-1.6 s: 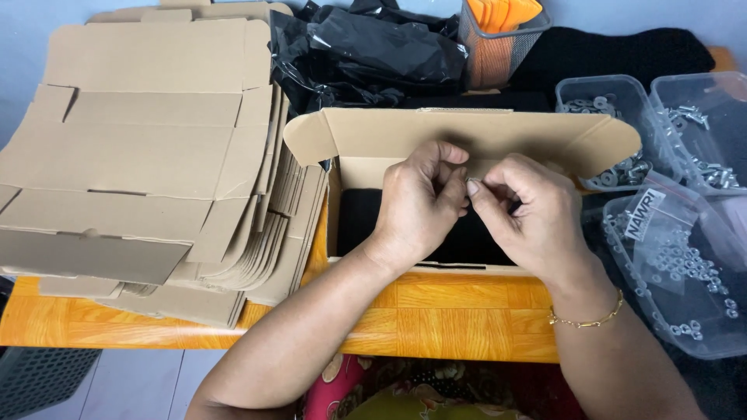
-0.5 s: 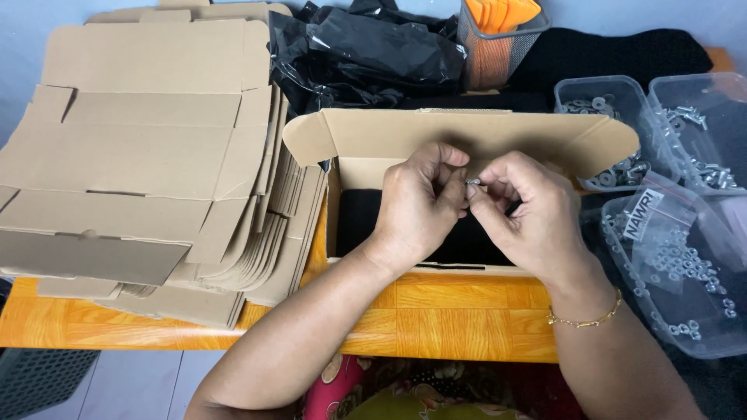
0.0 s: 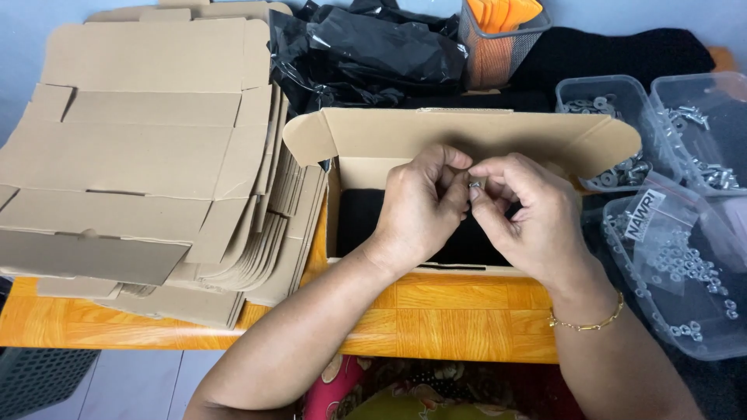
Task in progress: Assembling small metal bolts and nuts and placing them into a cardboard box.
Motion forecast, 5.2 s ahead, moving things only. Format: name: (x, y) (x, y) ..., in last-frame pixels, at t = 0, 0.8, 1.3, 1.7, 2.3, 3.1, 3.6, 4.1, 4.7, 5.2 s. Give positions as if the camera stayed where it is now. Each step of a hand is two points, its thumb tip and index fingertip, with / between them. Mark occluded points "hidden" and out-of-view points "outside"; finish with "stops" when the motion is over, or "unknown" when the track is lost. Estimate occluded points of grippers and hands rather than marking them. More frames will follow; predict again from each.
small silver bolt with washer and nut: (475, 183) (476, 188) (477, 192) (489, 172) (485, 172) (492, 185) (494, 184) (492, 186) stops
left hand: (461, 178)/(467, 166) (465, 182)/(468, 168) (463, 177)/(468, 164) (478, 161)/(494, 180) (480, 168)/(490, 160) (486, 180)/(497, 172) (486, 179)/(496, 170) (485, 177)/(494, 170) (490, 179)/(498, 173) (489, 183)/(500, 176)
right hand: (476, 181)/(474, 170) (476, 175)/(477, 181) (477, 189)/(486, 187) (491, 170)/(490, 170) (495, 172)/(495, 172) (509, 172)/(501, 179) (512, 175)/(508, 172) (514, 167)/(500, 174) (505, 185)/(493, 176) (512, 178)/(499, 181)

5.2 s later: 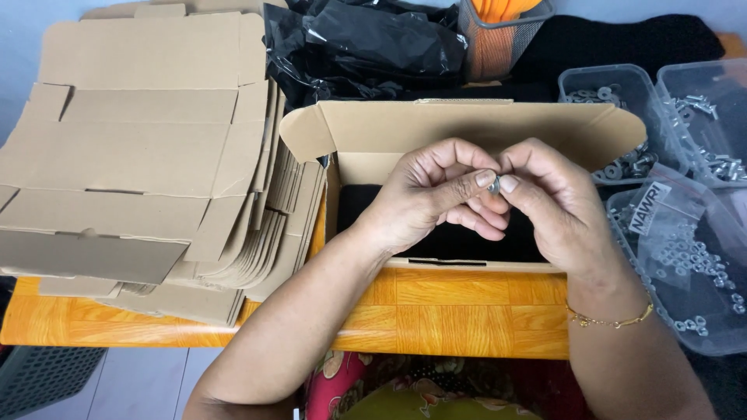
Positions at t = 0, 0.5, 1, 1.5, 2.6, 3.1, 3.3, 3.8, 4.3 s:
small silver bolt with washer and nut: (494, 186) (488, 171) (491, 178) (479, 171) stops
left hand: (489, 177)/(500, 170) (479, 164)/(490, 157) (484, 170)/(485, 163) (478, 159)/(480, 166) (476, 157)/(480, 155) stops
right hand: (512, 172)/(499, 174) (509, 167)/(500, 165) (507, 157)/(499, 175) (485, 163)/(490, 167) stops

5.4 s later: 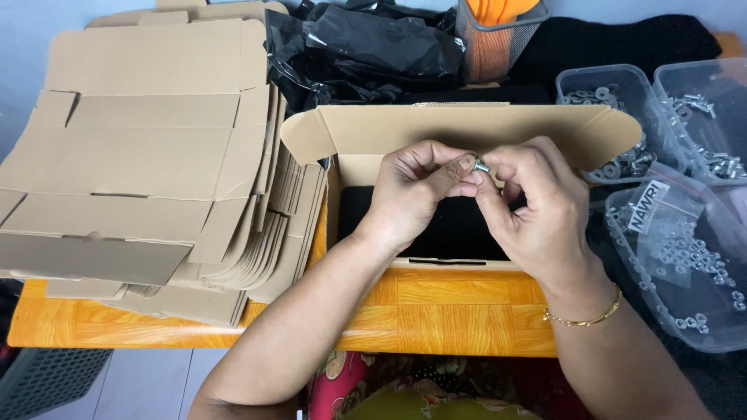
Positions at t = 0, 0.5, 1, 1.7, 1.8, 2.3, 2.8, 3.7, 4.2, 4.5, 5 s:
left hand: (473, 156)/(476, 155) (475, 160)/(477, 156) (473, 158)/(474, 156) (477, 159)/(478, 165) (479, 160)/(482, 165) (478, 157)/(479, 163) (477, 162)/(480, 166) (478, 161)/(480, 169) (474, 160)/(475, 167) (473, 161)/(476, 168) (476, 163)/(478, 172)

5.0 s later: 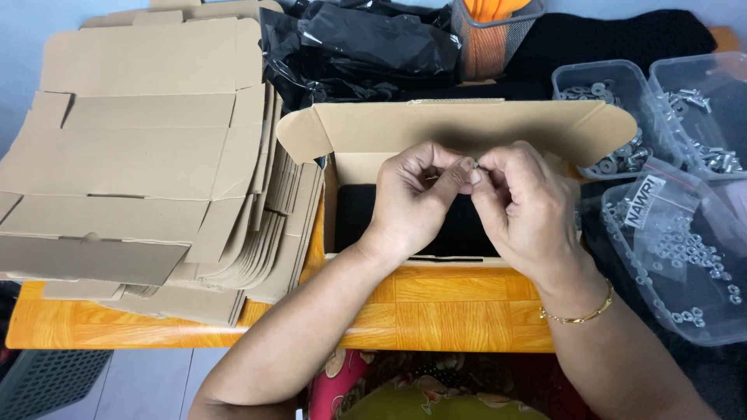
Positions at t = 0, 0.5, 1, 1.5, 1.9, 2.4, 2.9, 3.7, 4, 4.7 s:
small silver bolt with washer and nut: (479, 166) (476, 167) (478, 167) (475, 166) (471, 159) (461, 211) (452, 225) (457, 221) stops
left hand: (472, 160)/(474, 169) (464, 157)/(467, 164) (468, 162)/(470, 167) (468, 162)/(471, 168) (464, 163)/(469, 168) (452, 204)/(458, 201) (438, 238)/(431, 230) (438, 219)/(439, 221) (449, 207)/(438, 208) (454, 166)/(446, 179)
right hand: (480, 165)/(483, 164) (479, 164)/(482, 163) (479, 168)/(486, 169) (477, 167)/(480, 160) (481, 163)/(478, 161) (468, 211)/(461, 202) (459, 219)/(452, 218) (473, 207)/(461, 205) (474, 197)/(472, 201) (507, 150)/(502, 135)

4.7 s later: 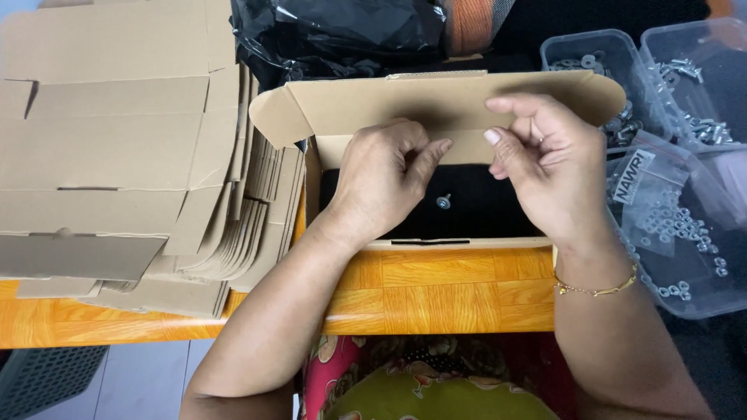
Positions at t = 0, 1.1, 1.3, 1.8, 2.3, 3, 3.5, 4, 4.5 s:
left hand: (439, 145)/(431, 159) (446, 140)/(432, 154) (446, 131)/(442, 140) (444, 134)/(430, 151) (442, 131)/(423, 162) (447, 145)/(438, 156) (448, 150)/(439, 157) (450, 150)/(440, 158) (456, 148)/(445, 161)
right hand: (492, 127)/(487, 111) (475, 151)/(469, 143) (479, 162)/(471, 152) (629, 180)/(629, 155) (745, 107)/(727, 95) (685, 119)/(680, 110) (696, 123)/(690, 120) (702, 96)/(719, 88) (740, 67)/(738, 59)

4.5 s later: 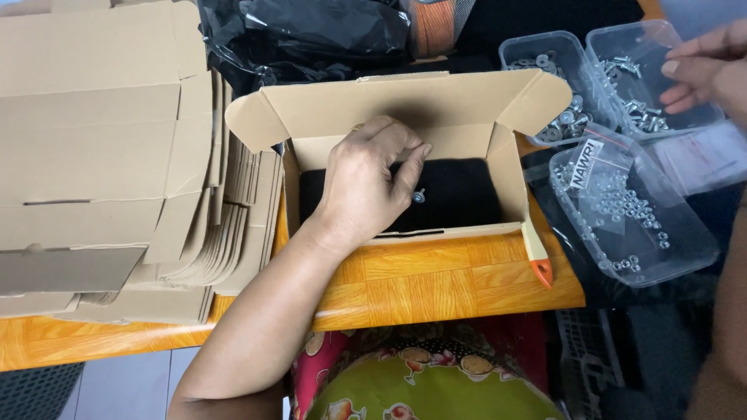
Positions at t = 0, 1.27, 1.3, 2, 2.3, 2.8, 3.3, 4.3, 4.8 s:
flat metal washer: hidden hidden hidden hidden hidden hidden (604, 103) (454, 164) (453, 163)
left hand: (421, 147)/(412, 159) (434, 168)/(441, 157) (433, 165)/(440, 155) (428, 155)/(435, 148) (428, 159)/(435, 148) (429, 160)/(436, 149) (437, 166)/(440, 154) (447, 175)/(450, 165) (445, 172)/(447, 165)
right hand: (667, 63)/(666, 56) (585, 143)/(581, 127) (594, 135)/(592, 122) (564, 132)/(563, 127) (539, 140)/(571, 121) (551, 130)/(571, 120) (604, 90)/(609, 75) (455, 169)/(465, 156) (452, 172)/(458, 161)

